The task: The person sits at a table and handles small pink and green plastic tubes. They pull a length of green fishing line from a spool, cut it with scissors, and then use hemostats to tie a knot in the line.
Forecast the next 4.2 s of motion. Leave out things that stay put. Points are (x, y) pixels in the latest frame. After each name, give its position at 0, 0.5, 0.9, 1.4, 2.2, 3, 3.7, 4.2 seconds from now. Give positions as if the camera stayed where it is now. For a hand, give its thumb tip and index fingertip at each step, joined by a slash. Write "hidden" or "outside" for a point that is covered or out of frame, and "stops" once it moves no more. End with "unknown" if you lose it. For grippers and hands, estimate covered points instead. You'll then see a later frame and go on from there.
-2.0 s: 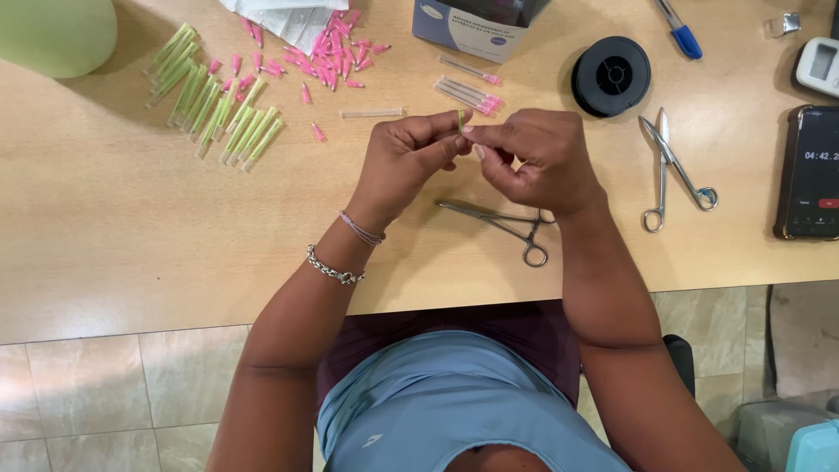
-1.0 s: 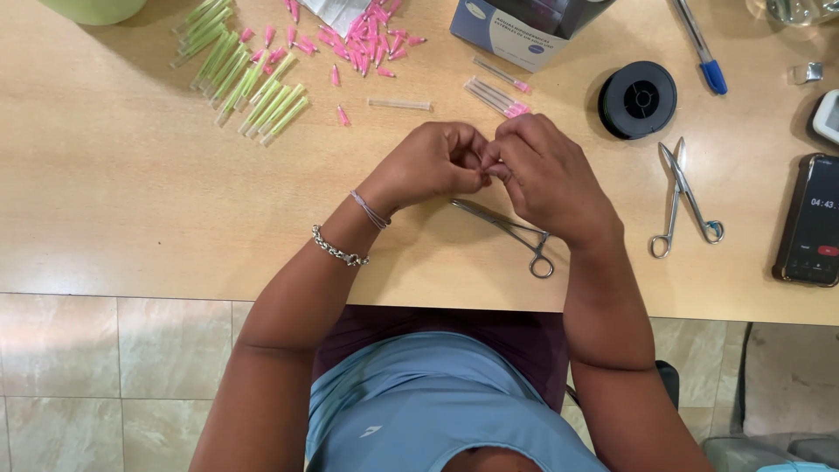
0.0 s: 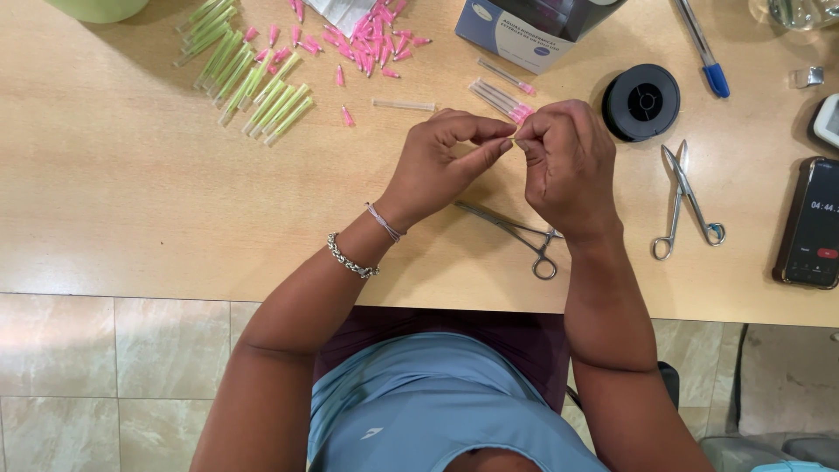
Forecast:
small coil of green line: (513, 138) (512, 141) (507, 143) (503, 146) hidden (491, 146) stops
left hand: (508, 143)/(513, 131) (508, 145)/(507, 138) (497, 144)/(498, 135) (487, 151)/(493, 145) (478, 147)/(484, 150) (485, 154)/(484, 141) (484, 160)/(484, 149) (479, 151)/(480, 137)
right hand: (520, 130)/(527, 138) (521, 132)/(525, 140) (518, 135)/(521, 139) (515, 138)/(518, 142) (482, 165)/(478, 131) (498, 140)/(495, 144) stops

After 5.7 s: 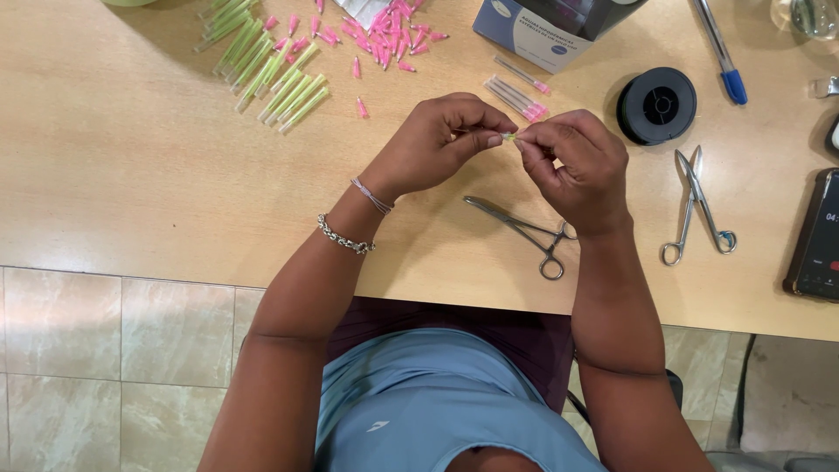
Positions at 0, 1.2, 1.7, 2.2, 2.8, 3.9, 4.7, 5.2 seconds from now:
small coil of green line: (509, 136) (510, 139) (512, 141) (512, 132) (525, 134) (510, 149) (510, 145) (517, 139)
clear plastic needle cap: hidden (471, 135) (473, 134) (484, 126) (492, 125) hidden hidden hidden
left hand: (500, 135)/(512, 129) (502, 144)/(507, 139) (506, 144)/(512, 133) (505, 133)/(518, 110) (501, 130)/(517, 91) (500, 147)/(502, 149) (513, 146)/(515, 147) (522, 146)/(523, 141)
right hand: (524, 130)/(526, 136) (521, 135)/(523, 142) (523, 134)/(525, 142) (521, 128)/(523, 128) (500, 164)/(524, 102) (505, 154)/(510, 134) (508, 143)/(511, 140) (521, 134)/(524, 135)

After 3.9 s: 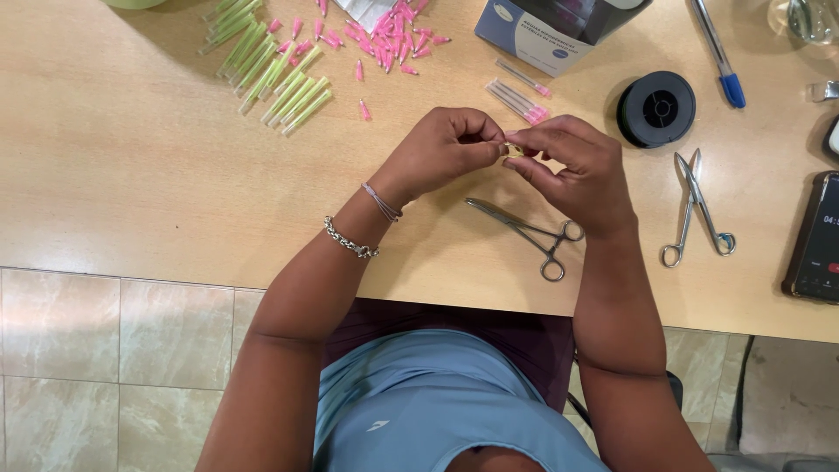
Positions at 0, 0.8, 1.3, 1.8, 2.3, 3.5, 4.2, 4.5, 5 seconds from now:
small coil of green line: (511, 151) (511, 147) (518, 142) (521, 141) (524, 135) (520, 129) (519, 132) hidden hidden
left hand: (501, 149)/(503, 151) (514, 149)/(516, 149) (523, 149)/(524, 143) (505, 146)/(525, 130) (512, 146)/(526, 121) (513, 141)/(518, 128) (514, 141)/(519, 127) (514, 134)/(517, 121) (329, 118)/(335, 108)
right hand: (506, 156)/(511, 136) (509, 145)/(512, 142) (522, 137)/(525, 137) (534, 132)/(535, 133) (532, 128)/(539, 127) (524, 128)/(532, 123) (520, 131)/(529, 125) (514, 129)/(524, 120) (543, 124)/(540, 103)

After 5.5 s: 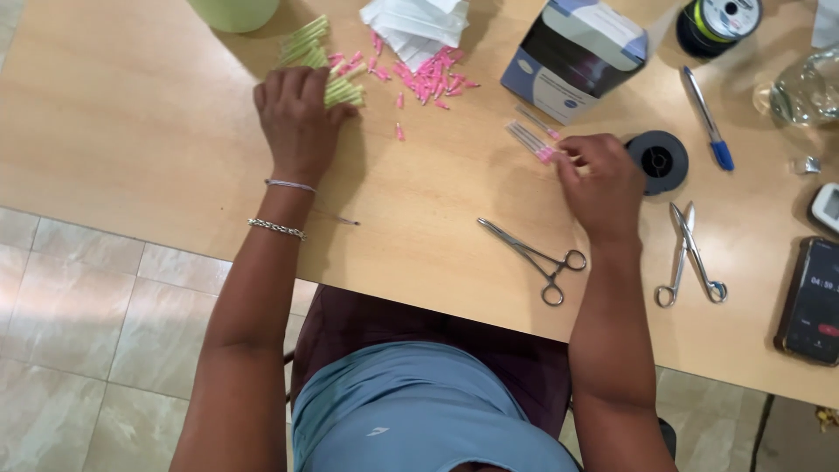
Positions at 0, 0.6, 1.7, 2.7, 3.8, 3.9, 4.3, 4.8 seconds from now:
black spool of green fishing line: (657, 161) (657, 161) (657, 161) (657, 161) (659, 151) (664, 149) (617, 225) (592, 262)
needle with pink hub: hidden hidden (539, 152) hidden (536, 184) stops
clear plastic needle cap: hidden hidden (527, 148) hidden hidden hidden (488, 150) (488, 150)
left hand: (358, 107)/(325, 74) (355, 84)/(305, 50) (522, 147)/(522, 140) (522, 180)/(532, 179) (502, 142)/(502, 131) (516, 147)/(516, 129) (569, 256)/(577, 222) (548, 264)/(566, 251)
right hand: (560, 157)/(562, 147) (532, 159)/(539, 134) (544, 153)/(556, 152) (570, 179)/(560, 181) (625, 162)/(702, 129) (633, 163)/(724, 130) (567, 268)/(707, 219) (585, 290)/(665, 240)

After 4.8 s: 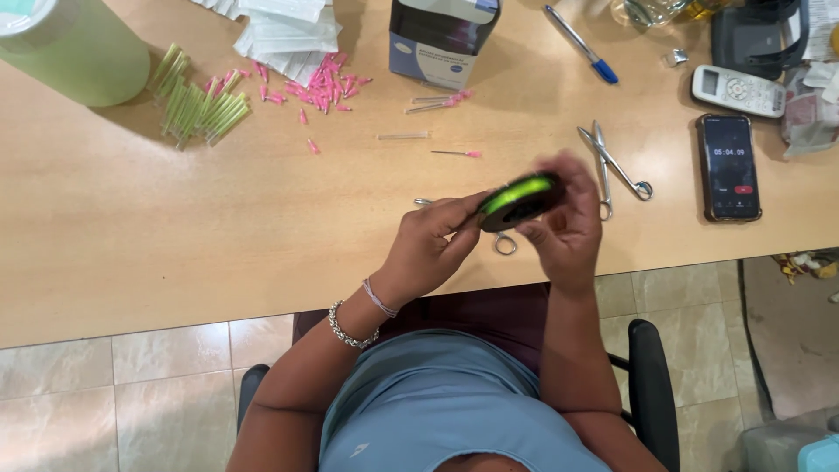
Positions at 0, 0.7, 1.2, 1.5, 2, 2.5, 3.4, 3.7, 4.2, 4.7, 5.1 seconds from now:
black spool of green fishing line: (520, 201) (531, 199) (575, 185) (590, 179) (567, 197) (586, 187) (587, 171) (552, 175) (595, 144) (558, 84) (552, 96)
length of green fishing line: hidden (473, 192) (372, 178) (319, 170) (242, 159) (276, 185) hidden hidden hidden hidden hidden
left hand: (480, 216)/(491, 198) (449, 195)/(458, 190) (336, 147)/(351, 151) (228, 108)/(242, 116) (34, 130)/(29, 138) outside outside (136, 62)/(73, 8) (551, 175)/(547, 149) (520, 132)/(521, 129) (516, 131)/(517, 129)
right hand: (522, 227)/(572, 158) (532, 209)/(564, 183) (578, 191)/(610, 170) (583, 190)/(605, 165) (546, 218)/(562, 176) (551, 202)/(582, 160) (548, 179)/(581, 167) (521, 188)/(558, 171) (560, 147)/(606, 135) (532, 92)/(571, 89) (545, 94)/(590, 103)

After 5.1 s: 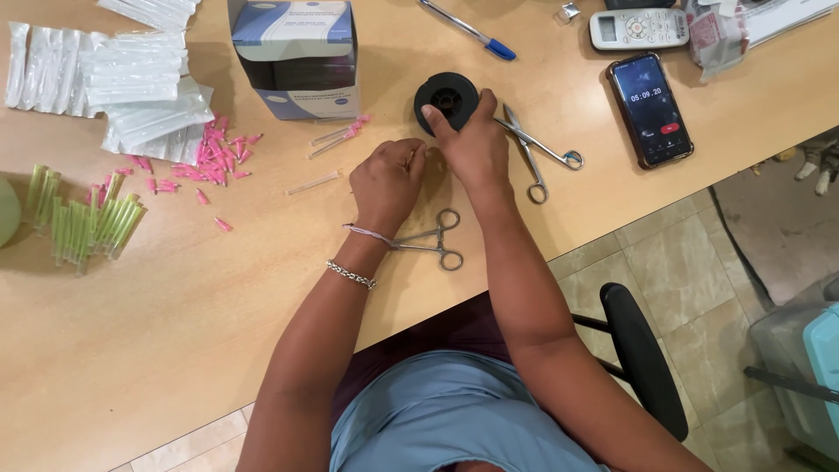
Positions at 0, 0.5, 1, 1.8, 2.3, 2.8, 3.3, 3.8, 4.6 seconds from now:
steel scissors: (532, 149) (519, 148) (513, 166) (451, 210) (431, 199) (506, 163) (451, 175) stops
length of green fishing line: hidden (421, 146) (419, 146) (422, 151) (415, 149) (355, 129) (325, 159) (317, 140) (420, 141)
left hand: (422, 148)/(423, 146) (417, 149)/(418, 146) (413, 151)/(414, 148) (417, 154)/(413, 153) (415, 153)/(411, 153) (351, 135)/(353, 122) (311, 162)/(325, 152) (310, 141)/(322, 145) (350, 157)/(353, 169)
right hand: (438, 104)/(490, 95) (534, 193)/(544, 166) (544, 195)/(550, 166) (485, 210)/(480, 226) (456, 204)/(462, 212) (525, 182)/(546, 180) (447, 168)/(454, 151) (332, 131)/(331, 132) (459, 33)/(457, 26)

